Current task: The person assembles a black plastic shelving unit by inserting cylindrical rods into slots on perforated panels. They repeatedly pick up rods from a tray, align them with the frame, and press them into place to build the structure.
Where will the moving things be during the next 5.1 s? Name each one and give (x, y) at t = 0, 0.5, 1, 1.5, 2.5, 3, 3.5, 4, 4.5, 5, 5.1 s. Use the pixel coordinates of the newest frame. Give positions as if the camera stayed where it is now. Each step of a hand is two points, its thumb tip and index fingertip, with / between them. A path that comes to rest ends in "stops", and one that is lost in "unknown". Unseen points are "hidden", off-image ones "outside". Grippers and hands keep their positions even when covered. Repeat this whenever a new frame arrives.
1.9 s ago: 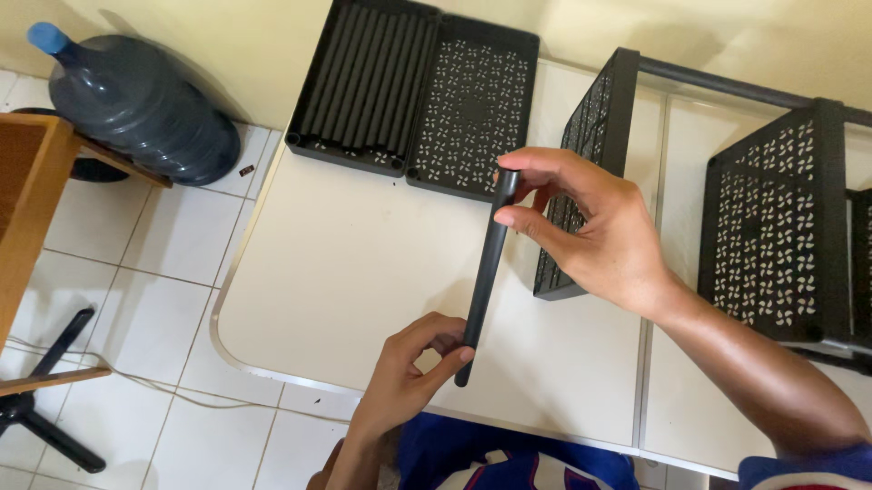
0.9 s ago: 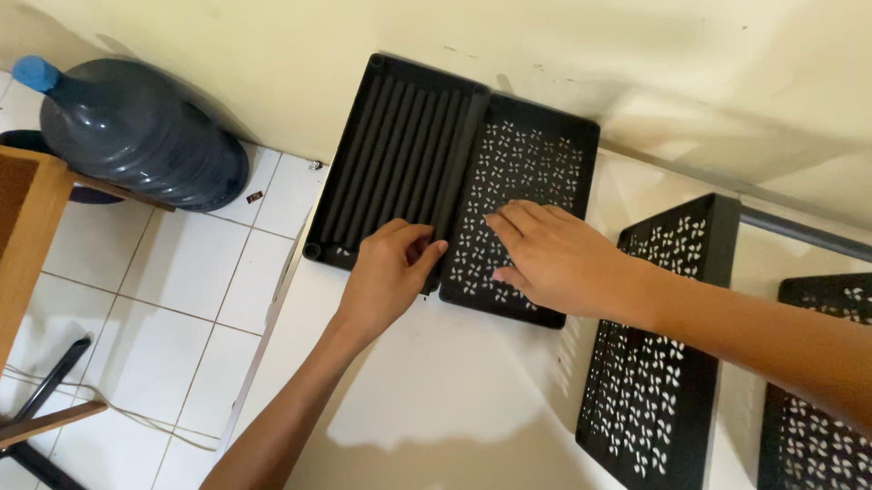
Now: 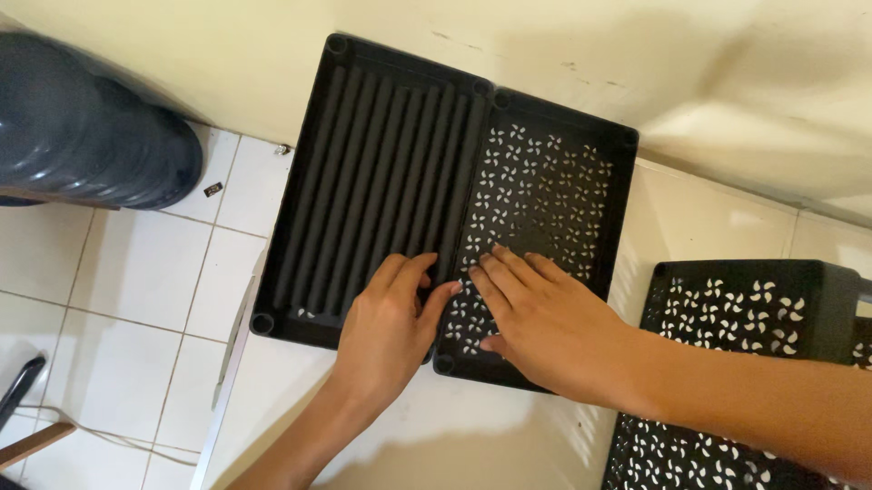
black plastic rod: (448, 204) (448, 207) (460, 225) stops
partly assembled black shelving unit: (852, 429) (852, 429) (852, 429) (852, 429) (852, 429) outside outside outside outside outside outside
left hand: (448, 289)/(429, 261) (452, 283)/(431, 252) (455, 294)/(432, 259) (537, 420)/(524, 370) (789, 426)/(807, 372) (751, 394)/(796, 364) (784, 431)/(855, 431) outside outside outside outside
right hand: (486, 343)/(480, 270) (482, 344)/(479, 269) (491, 351)/(490, 274) (576, 421)/(573, 320) outside outside outside outside outside outside outside

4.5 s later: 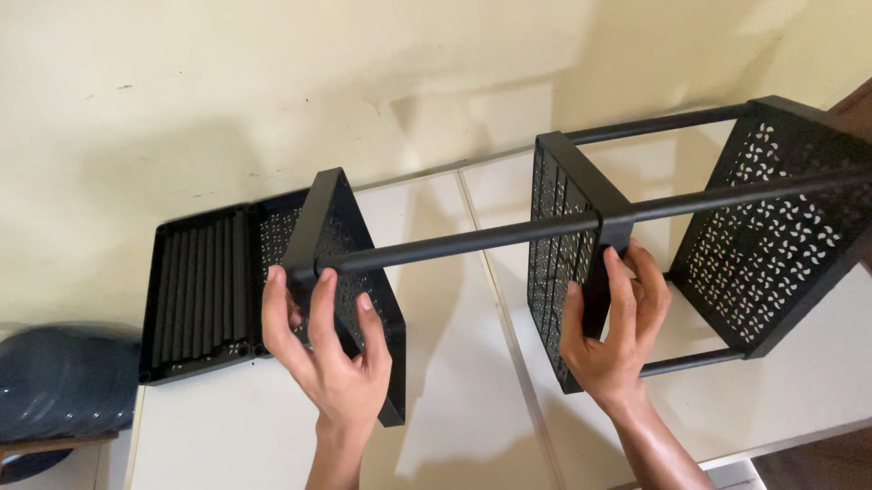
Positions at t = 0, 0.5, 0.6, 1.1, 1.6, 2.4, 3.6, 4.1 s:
partly assembled black shelving unit: (579, 252) (584, 263) (586, 260) (605, 277) (611, 269) (601, 246) (593, 245) (593, 236)
left hand: (358, 295)/(325, 276) (344, 346)/(321, 339) (353, 350)/(312, 347) (403, 370)/(353, 357) (420, 380)/(372, 365) (431, 382)/(380, 368) (424, 380)/(377, 368) (426, 376)/(376, 368)
right hand: (578, 283)/(613, 251) (570, 308)/(586, 286) (559, 316)/(567, 291) (481, 343)/(459, 329) (432, 337)/(485, 363) (466, 356)/(477, 348) (453, 346)/(459, 345) (449, 375)/(469, 351)

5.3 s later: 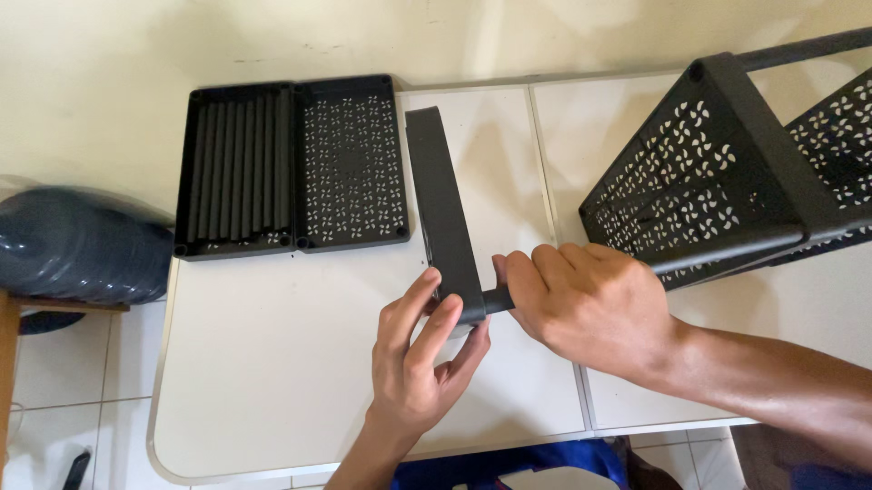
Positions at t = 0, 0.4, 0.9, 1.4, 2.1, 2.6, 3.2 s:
right hand: (510, 270)/(544, 290) (517, 305)/(541, 292) (509, 312)/(538, 290) (510, 278)/(531, 271) (520, 272)/(540, 283) (512, 294)/(548, 291) (513, 297)/(519, 273)

